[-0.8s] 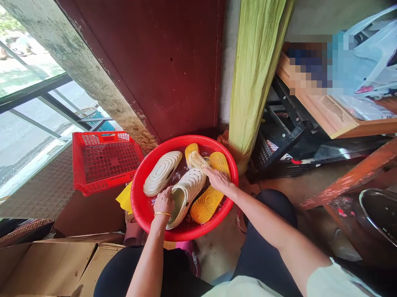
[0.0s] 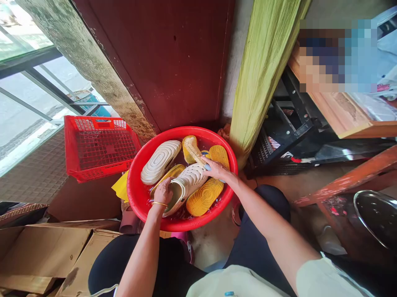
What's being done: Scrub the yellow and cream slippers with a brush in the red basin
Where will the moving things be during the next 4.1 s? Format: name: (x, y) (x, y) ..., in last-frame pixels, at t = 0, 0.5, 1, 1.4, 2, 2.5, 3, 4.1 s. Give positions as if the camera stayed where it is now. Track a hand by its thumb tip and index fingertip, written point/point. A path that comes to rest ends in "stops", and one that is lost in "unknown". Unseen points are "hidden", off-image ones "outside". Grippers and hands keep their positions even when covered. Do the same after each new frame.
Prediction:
scrub brush: (196, 154) (195, 156) (194, 157) (193, 157) (193, 158) (193, 158) (191, 159) (177, 181)
left hand: (172, 188)/(176, 180) (170, 187)/(174, 179) (169, 189)/(175, 179) (169, 188)/(175, 179) (170, 188)/(175, 179) (170, 188)/(175, 179) (170, 188)/(175, 179) (166, 185)/(165, 177)
right hand: (204, 174)/(200, 156) (205, 175)/(199, 158) (204, 175)/(197, 160) (204, 175)/(196, 160) (205, 176)/(197, 161) (205, 176)/(197, 161) (205, 176)/(195, 162) (192, 195)/(183, 186)

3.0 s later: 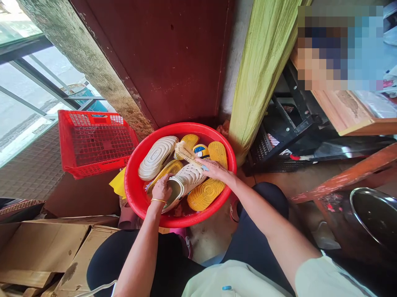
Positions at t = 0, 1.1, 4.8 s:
scrub brush: (189, 156) (175, 178) (195, 160)
cream clog slipper: (183, 185) (179, 180) (170, 175)
left hand: (168, 185)/(174, 176) (164, 182)/(164, 174) (161, 172)/(162, 171)
right hand: (203, 173)/(194, 159) (190, 192)/(181, 183) (202, 171)/(194, 161)

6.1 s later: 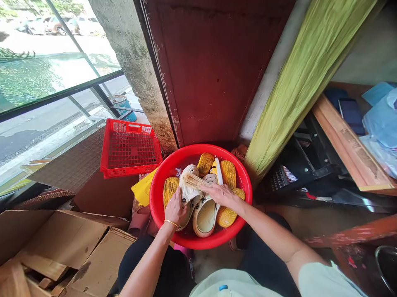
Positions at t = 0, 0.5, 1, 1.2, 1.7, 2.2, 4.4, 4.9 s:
scrub brush: (197, 182) (209, 174) (211, 196) (219, 171) (218, 180) hidden (210, 197) (207, 211)
cream clog slipper: (188, 192) (182, 193) (197, 199) (203, 198) (207, 201) (194, 186) (200, 183) (198, 183)
left hand: (184, 205)/(180, 187) (178, 196)/(177, 185) (193, 197)/(192, 197) (199, 200)/(199, 200) (202, 202)/(205, 196) (191, 186)/(189, 183) (200, 191)/(192, 183) (196, 188)/(189, 183)
right hand: (210, 194)/(200, 186) (211, 187)/(207, 177) (221, 215)/(214, 202) (227, 189)/(222, 178) (230, 197)/(221, 186) unknown

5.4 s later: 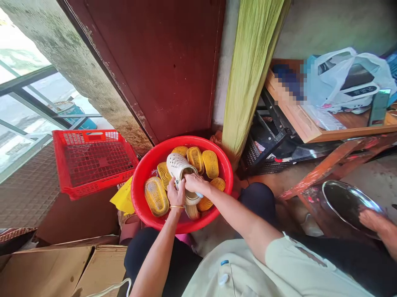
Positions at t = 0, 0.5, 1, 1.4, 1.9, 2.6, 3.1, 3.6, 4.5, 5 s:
scrub brush: (192, 179) (193, 194) (208, 175) (203, 165) (206, 168) (209, 172) (209, 172) (209, 168) (202, 173) (202, 178)
cream clog slipper: (184, 175) (177, 173) (167, 178) (160, 181) (162, 181) (158, 178) (159, 183) (158, 190) stops
cream clog slipper: (192, 210) (192, 210) (192, 210) (192, 210) (192, 210) (192, 210) (192, 210) (203, 198) (201, 196) (201, 194)
left hand: (183, 181)/(176, 177) (170, 176)/(168, 175) unknown
right hand: (185, 183)/(186, 181) (206, 205)/(197, 197) (213, 192)/(211, 175) (211, 181)/(209, 171) unknown

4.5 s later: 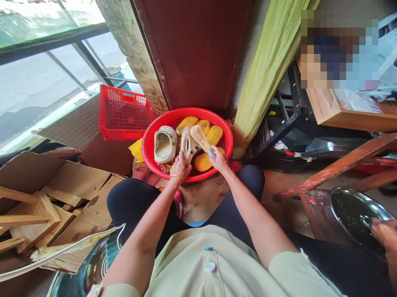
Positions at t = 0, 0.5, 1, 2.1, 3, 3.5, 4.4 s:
scrub brush: (202, 140) (199, 143) (200, 130) (188, 133) (181, 141) (177, 139) (203, 125)
cream clog slipper: (188, 145) (187, 146) (189, 136) hidden (191, 140) (191, 142) (190, 145)
left hand: (191, 166)/(181, 151) (189, 165)/(177, 152) (189, 145)/(183, 137) unknown
right hand: (210, 157)/(211, 147) (208, 159)/(205, 151) (208, 141)/(206, 136) (203, 143)/(200, 138) (194, 153)/(190, 146) (194, 151)/(190, 144) (209, 139)/(208, 132)

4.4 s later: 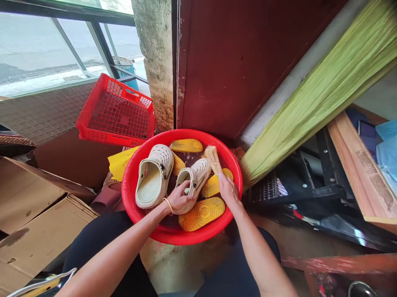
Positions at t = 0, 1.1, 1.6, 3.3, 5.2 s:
scrub brush: (214, 162) (208, 169) (203, 164) (212, 168) (198, 163)
left hand: (193, 199)/(196, 185) (190, 209)/(197, 195) (190, 211)/(198, 202) (182, 183)/(182, 178) (192, 193)/(189, 180)
right hand: (218, 182)/(217, 171) (215, 187)/(212, 176) (215, 183)/(211, 174) (217, 186)/(216, 176) (205, 186)/(205, 174)

